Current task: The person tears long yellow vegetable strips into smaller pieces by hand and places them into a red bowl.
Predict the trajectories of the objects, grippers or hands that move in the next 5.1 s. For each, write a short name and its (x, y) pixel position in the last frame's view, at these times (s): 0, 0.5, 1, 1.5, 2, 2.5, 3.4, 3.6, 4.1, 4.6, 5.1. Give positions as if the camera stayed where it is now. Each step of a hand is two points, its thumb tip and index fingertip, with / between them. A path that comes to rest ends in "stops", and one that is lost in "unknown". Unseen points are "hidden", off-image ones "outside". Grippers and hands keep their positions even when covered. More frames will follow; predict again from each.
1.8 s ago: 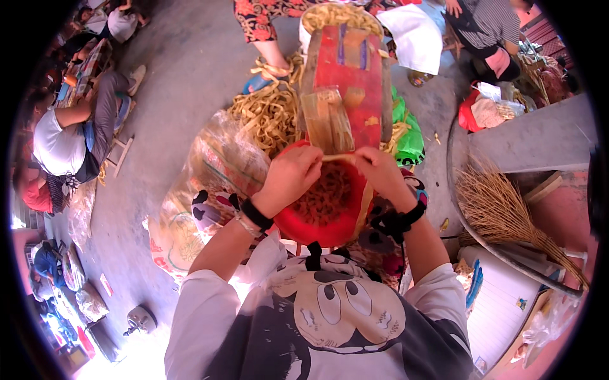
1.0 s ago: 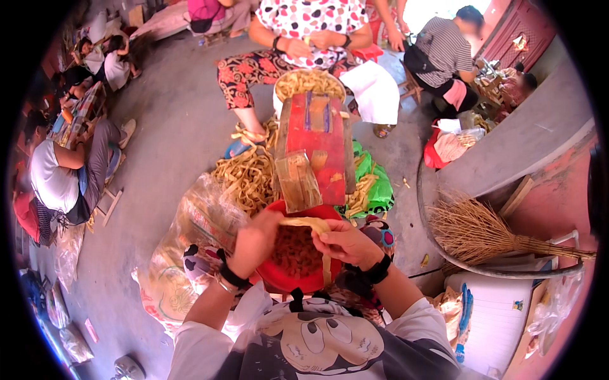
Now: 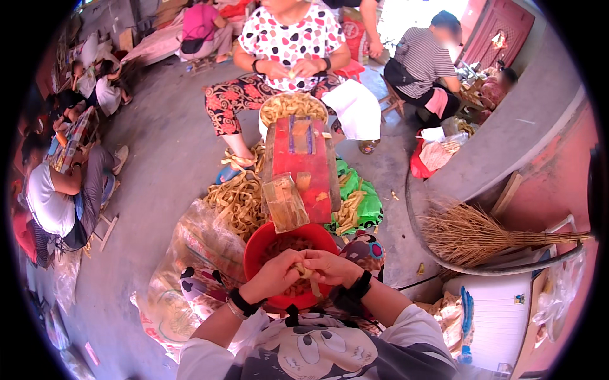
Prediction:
long yellow vegetable strip: (304, 271) (299, 262) (299, 264) (297, 273) (298, 246) (305, 226) (296, 256) (296, 262) (296, 272) (293, 277) (301, 266)
left hand: (308, 279)/(310, 274) (304, 271)/(301, 264) (302, 277)/(297, 281) (298, 273)/(299, 277) (290, 256)/(288, 254) (299, 251)/(296, 240) (295, 275)/(302, 270) (298, 280)/(299, 274) (301, 285)/(303, 279) (293, 278)/(290, 271) (295, 277)/(294, 282)
right hand: (314, 273)/(306, 271) (316, 274)/(312, 266) (322, 274)/(316, 275) (317, 278)/(316, 279) (323, 257)/(324, 257) (319, 239)/(322, 246) (308, 271)/(301, 268) (312, 265)/(304, 267) (304, 282)/(299, 270) (310, 283)/(298, 279) (323, 274)/(320, 275)

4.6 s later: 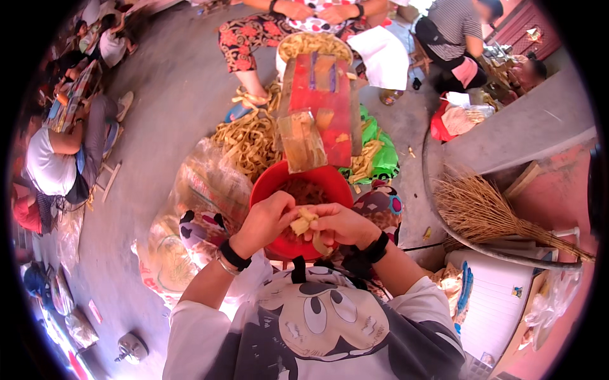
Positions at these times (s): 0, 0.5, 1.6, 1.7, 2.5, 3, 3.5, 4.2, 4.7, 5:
long yellow vegetable strip: (304, 222) (314, 211) (312, 223) (311, 222) (340, 177) (292, 199) (301, 194) (304, 211) stops
left hand: (304, 223)/(302, 215) (307, 223)/(305, 228) (309, 234)/(306, 235) (308, 238)/(305, 237) (295, 183)/(298, 186) (267, 198)/(272, 191) (302, 217)/(306, 217) (308, 228)/(307, 223) (310, 223)/(308, 212) (305, 224)/(300, 226)
right hand: (323, 231)/(310, 226) (338, 222)/(334, 223) (335, 227)/(338, 228) (336, 226)/(337, 227) (352, 173)/(351, 172) (322, 227)/(315, 223) (313, 216)/(310, 212) (311, 228)/(308, 222) (327, 223)/(313, 217) (332, 225)/(324, 224)

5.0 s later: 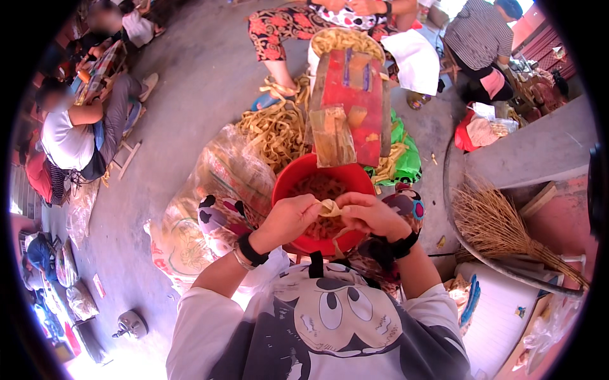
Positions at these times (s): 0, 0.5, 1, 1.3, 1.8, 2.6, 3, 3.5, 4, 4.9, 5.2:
long yellow vegetable strip: (329, 208) (327, 217) (331, 205) (350, 151) (351, 197) (316, 210) (333, 190) (327, 200) (332, 198) (335, 214) (338, 193)
left hand: (329, 218)/(323, 219) (319, 208)/(320, 215) (327, 216)/(323, 215) (337, 164)/(335, 160) (334, 190)/(343, 171) (320, 215)/(322, 232) (326, 215)/(329, 205) (328, 216)/(326, 211) (336, 217)/(331, 216) (332, 222)/(331, 225) (331, 204)/(326, 202)
right hand: (355, 221)/(347, 220) (352, 220)/(350, 223) (355, 214)/(353, 217) (366, 166)/(365, 170) (357, 181)/(352, 186) (331, 233)/(326, 221) (345, 206)/(336, 201) (338, 220)/(333, 212) (343, 218)/(334, 217) (357, 220)/(355, 224) (365, 205)/(365, 207)

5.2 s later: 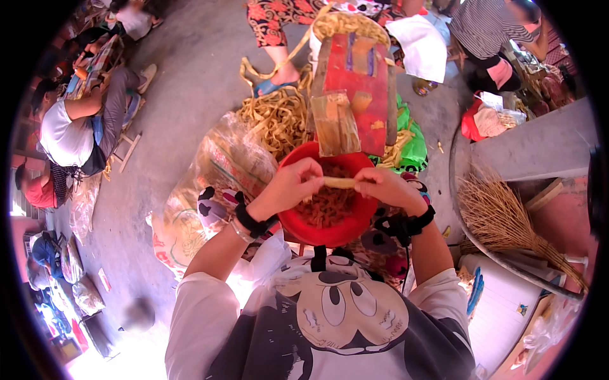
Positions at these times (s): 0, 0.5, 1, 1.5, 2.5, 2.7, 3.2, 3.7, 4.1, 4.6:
long yellow vegetable strip: (340, 182) (369, 146) (330, 189) (342, 186) (345, 205) (338, 202) (338, 203) (345, 208) (341, 203) (338, 215)
left hand: (333, 194)/(328, 192) (327, 159)/(328, 162) (319, 191)/(327, 181) (326, 221)/(325, 222) (344, 218)/(350, 210) (342, 218)/(347, 211) (343, 217)/(341, 212) (342, 216)/(343, 208) (338, 215)/(336, 218) (345, 224)/(352, 224)
right hand: (368, 194)/(368, 196) (385, 160)/(383, 167) (357, 211)/(350, 213) (369, 209)/(353, 201) (363, 206)/(349, 205) (354, 215)/(346, 204) (348, 225)/(343, 211) (359, 225)/(347, 220) (367, 217)/(357, 213) (362, 223)/(357, 217)

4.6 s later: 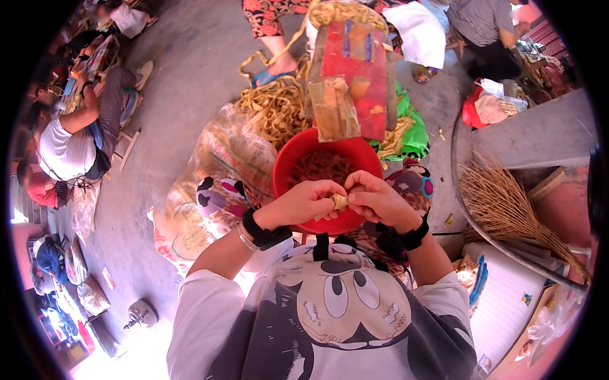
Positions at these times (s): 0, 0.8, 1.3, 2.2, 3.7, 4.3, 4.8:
long yellow vegetable strip: (340, 201) (338, 195) (340, 203) (347, 178) (387, 116) (318, 194) (325, 217)
left hand: (347, 211)/(353, 211) (329, 197)/(325, 201) (347, 189)/(347, 191) (333, 194)/(329, 187) (320, 145)/(322, 142) (323, 210)/(324, 194) (336, 235)/(341, 217)
right hand: (363, 210)/(358, 204) (375, 199)/(367, 193) (376, 208)/(364, 197) (388, 180)/(373, 191) (412, 141)/(412, 140) (343, 205)/(337, 209) (345, 221)/(346, 236)

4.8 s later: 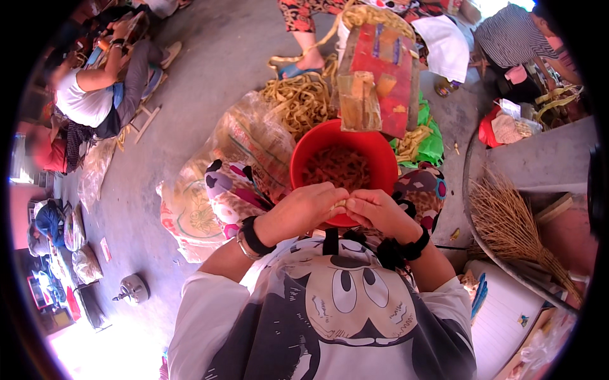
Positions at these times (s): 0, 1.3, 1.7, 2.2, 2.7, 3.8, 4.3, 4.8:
long yellow vegetable strip: (341, 204) (341, 207) (346, 222) (346, 222) hidden (356, 226) (344, 222) hidden
left hand: (349, 224)/(356, 206) (346, 228)/(349, 215) (350, 234)/(354, 225) (353, 239)/(357, 228) (354, 239)/(355, 231) (363, 236)/(359, 230) (366, 218)/(365, 217) (364, 237)/(360, 236)
right hand: (360, 211)/(358, 226) (358, 227)/(357, 213) (358, 236)/(359, 228) (363, 235)/(364, 228) (364, 236)/(362, 227) (374, 234)/(374, 226) (368, 230)/(367, 225) (362, 246)/(365, 242)

